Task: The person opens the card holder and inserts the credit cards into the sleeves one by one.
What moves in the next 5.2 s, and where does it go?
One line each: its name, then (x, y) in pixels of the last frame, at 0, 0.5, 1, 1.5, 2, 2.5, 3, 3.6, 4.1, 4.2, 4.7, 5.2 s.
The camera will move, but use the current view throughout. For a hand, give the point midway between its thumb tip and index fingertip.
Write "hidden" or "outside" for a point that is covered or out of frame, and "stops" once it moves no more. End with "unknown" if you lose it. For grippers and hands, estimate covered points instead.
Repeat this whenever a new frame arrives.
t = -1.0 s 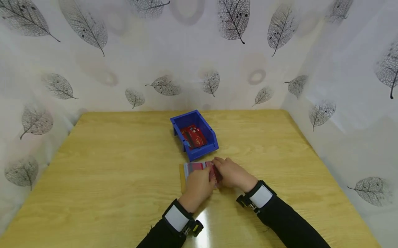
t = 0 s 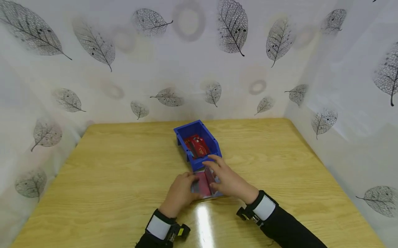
red card with black stripe: (196, 147) (196, 147) (196, 147) (196, 147) (195, 146) (195, 146) (214, 152) (218, 174) (219, 174) stops
left hand: (201, 187) (193, 183) (198, 188) (197, 190) (198, 190) (198, 190) (197, 189) (196, 186) stops
right hand: (207, 174) (198, 186) (198, 177) (195, 153) (193, 150) (198, 139) (218, 151) (223, 170) (225, 170) (225, 169) (224, 171) (225, 173)

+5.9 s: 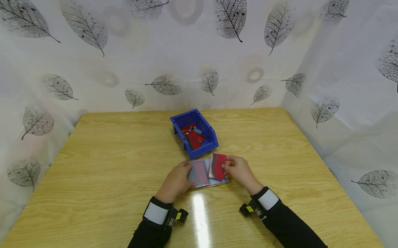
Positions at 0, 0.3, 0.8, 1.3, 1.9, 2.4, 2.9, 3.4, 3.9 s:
red card with black stripe: (218, 167) (217, 166) (214, 169) (211, 172) (203, 171) (201, 172) stops
right hand: (223, 163) (223, 163) (220, 165) (215, 165) (206, 167) (203, 166) (202, 167) (202, 168) (191, 136)

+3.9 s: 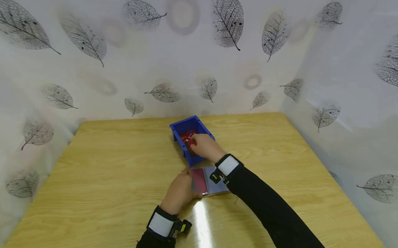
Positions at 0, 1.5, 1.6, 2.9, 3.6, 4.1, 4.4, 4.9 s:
red card with black stripe: hidden (193, 141) (194, 137) (201, 180) (203, 179) (204, 179) stops
left hand: (196, 186) (197, 186) (196, 185) (196, 172) (199, 172) stops
right hand: (191, 144) (198, 138) (201, 136) (217, 180) (218, 180) unknown

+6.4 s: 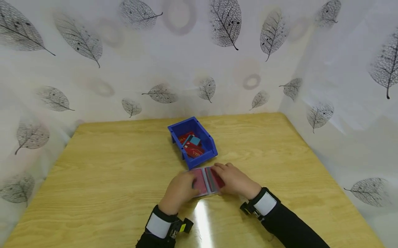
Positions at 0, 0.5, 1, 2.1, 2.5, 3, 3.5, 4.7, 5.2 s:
red card with black stripe: (215, 178) (211, 179) (204, 179) hidden hidden hidden hidden hidden hidden
red VIP card: (193, 150) (193, 150) (193, 150) (188, 148) (187, 146) (200, 143) (214, 169) (216, 174) (214, 182)
left hand: (199, 188) (197, 188) (195, 180) (194, 196) stops
right hand: (214, 180) (207, 179) (199, 172) (190, 150) (191, 145) (203, 142) (219, 168) (221, 171) (217, 174)

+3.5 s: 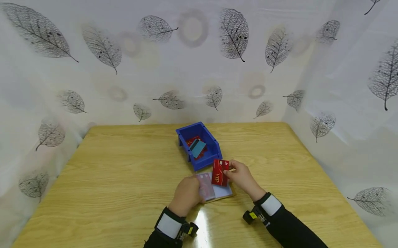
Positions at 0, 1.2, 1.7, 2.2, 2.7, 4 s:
red VIP card: (220, 172) (222, 177) (219, 185) (209, 185) (203, 183) (202, 187)
left hand: (201, 197) (202, 196) (202, 195) (202, 195) (201, 188) (189, 180)
right hand: (224, 171) (226, 175) (223, 177) (211, 177) (200, 184) (230, 179)

